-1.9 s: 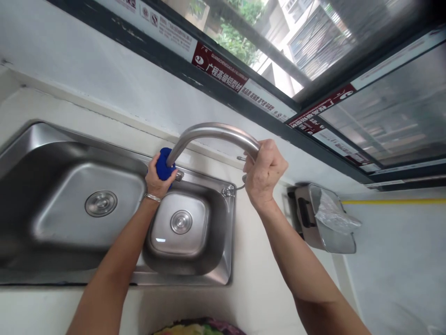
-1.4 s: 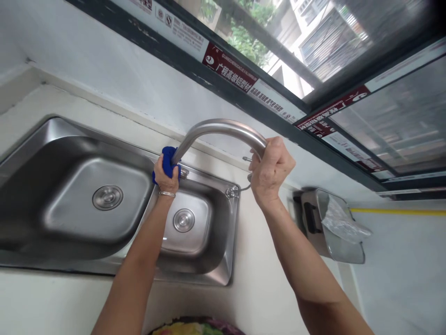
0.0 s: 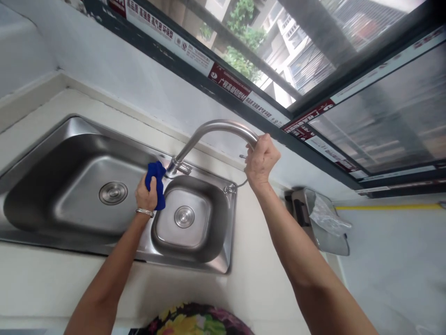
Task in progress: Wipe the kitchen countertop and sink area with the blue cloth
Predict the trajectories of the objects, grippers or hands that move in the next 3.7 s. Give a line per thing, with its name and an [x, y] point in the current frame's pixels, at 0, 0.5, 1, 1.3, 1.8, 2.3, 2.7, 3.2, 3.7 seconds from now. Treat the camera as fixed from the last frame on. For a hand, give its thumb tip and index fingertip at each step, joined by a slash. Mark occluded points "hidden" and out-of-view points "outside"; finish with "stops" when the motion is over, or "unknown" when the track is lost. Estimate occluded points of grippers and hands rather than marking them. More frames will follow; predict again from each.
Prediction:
blue cloth: [156, 183] [179, 160] [177, 164] [180, 164] [176, 165] [168, 172] [166, 187] [162, 182] [173, 166]
left hand: [152, 179]/[150, 173] [186, 160]/[177, 146] [186, 165]/[185, 155] [187, 163]/[183, 155] [183, 168]/[173, 153] [174, 179]/[165, 160] [171, 198]/[172, 184] [162, 175]/[156, 173] [178, 171]/[171, 167]

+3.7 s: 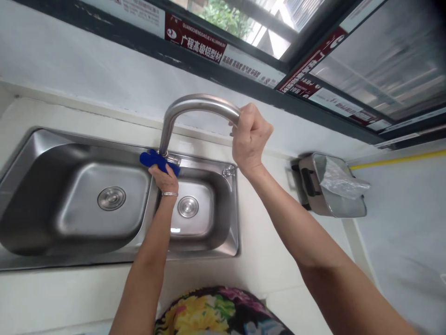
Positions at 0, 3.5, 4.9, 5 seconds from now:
blue cloth: [159, 162] [116, 132] [221, 223] [226, 223]
left hand: [165, 166]/[158, 163] [137, 135]/[134, 131] unknown
right hand: [250, 109]/[229, 125] [247, 115]/[230, 131] [221, 235]/[229, 207] [224, 236]/[228, 213]

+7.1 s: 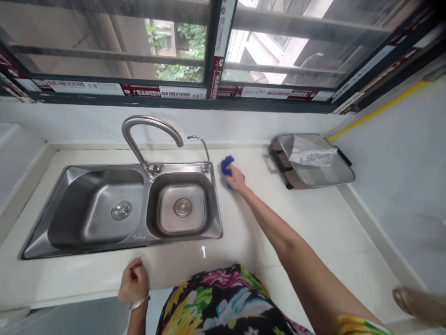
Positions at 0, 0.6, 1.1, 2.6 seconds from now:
blue cloth: [227, 166] [222, 201] [221, 224] [142, 211]
right hand: [228, 178]/[225, 169] [215, 214]/[215, 210] [214, 236]/[212, 232] [140, 228]/[135, 219]

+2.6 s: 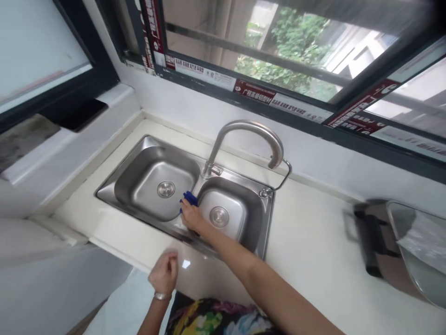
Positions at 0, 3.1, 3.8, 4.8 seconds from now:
blue cloth: [189, 200] hidden [202, 181] [236, 260]
right hand: [183, 216]/[180, 204] [237, 271]/[233, 258] [238, 271]/[235, 257] [277, 321]/[270, 306]

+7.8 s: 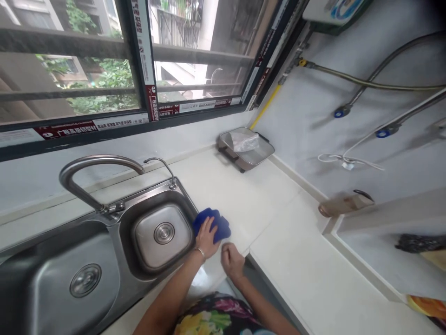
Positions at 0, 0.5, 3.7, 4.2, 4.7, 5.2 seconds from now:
blue cloth: [212, 224] [210, 220] [180, 171] [196, 190] [212, 212] [188, 169]
right hand: [228, 251]/[223, 252] [228, 254]/[223, 255] [178, 181]/[172, 175] [197, 201]/[190, 195] [215, 222]/[206, 215] [185, 175]/[181, 168]

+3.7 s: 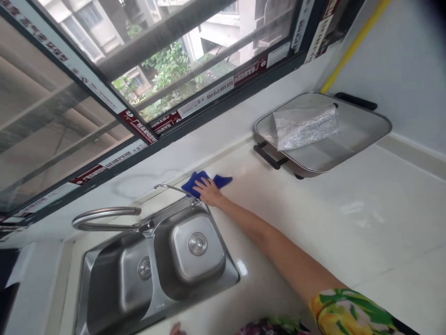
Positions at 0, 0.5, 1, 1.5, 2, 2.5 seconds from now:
blue cloth: [203, 183] [219, 210] [238, 244] [212, 179] [216, 188] [239, 256]
right hand: [201, 196]/[194, 188] [221, 225]/[212, 215] [241, 259]/[229, 247] [209, 188]/[205, 178] [212, 197]/[208, 185] [242, 270]/[228, 254]

